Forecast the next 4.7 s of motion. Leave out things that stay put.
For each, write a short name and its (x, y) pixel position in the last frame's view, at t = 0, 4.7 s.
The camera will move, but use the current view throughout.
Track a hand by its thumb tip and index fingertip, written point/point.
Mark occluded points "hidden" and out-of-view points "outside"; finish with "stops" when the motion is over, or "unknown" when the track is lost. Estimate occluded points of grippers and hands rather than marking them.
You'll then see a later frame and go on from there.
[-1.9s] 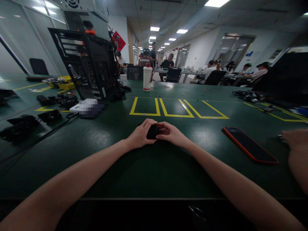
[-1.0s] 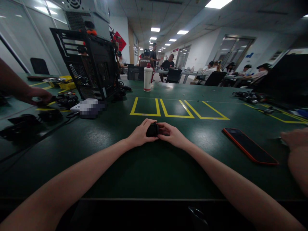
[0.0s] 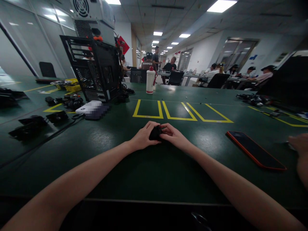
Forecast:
black computer mouse: (155, 133) (88, 148)
left hand: (161, 143)/(161, 126) (94, 151)/(94, 137)

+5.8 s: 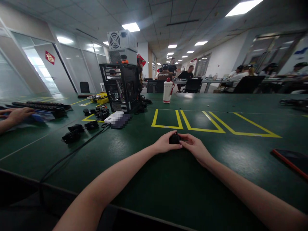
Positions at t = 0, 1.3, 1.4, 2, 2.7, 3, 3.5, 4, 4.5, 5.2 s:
right hand: (180, 141)/(177, 135) (180, 143)/(178, 137) (180, 144)/(177, 137) (180, 140)/(179, 137) (180, 144)/(178, 139) (180, 142)/(178, 137) (180, 143)/(177, 138) (181, 139)/(178, 138) (180, 140)/(178, 145) (180, 146)/(179, 138)

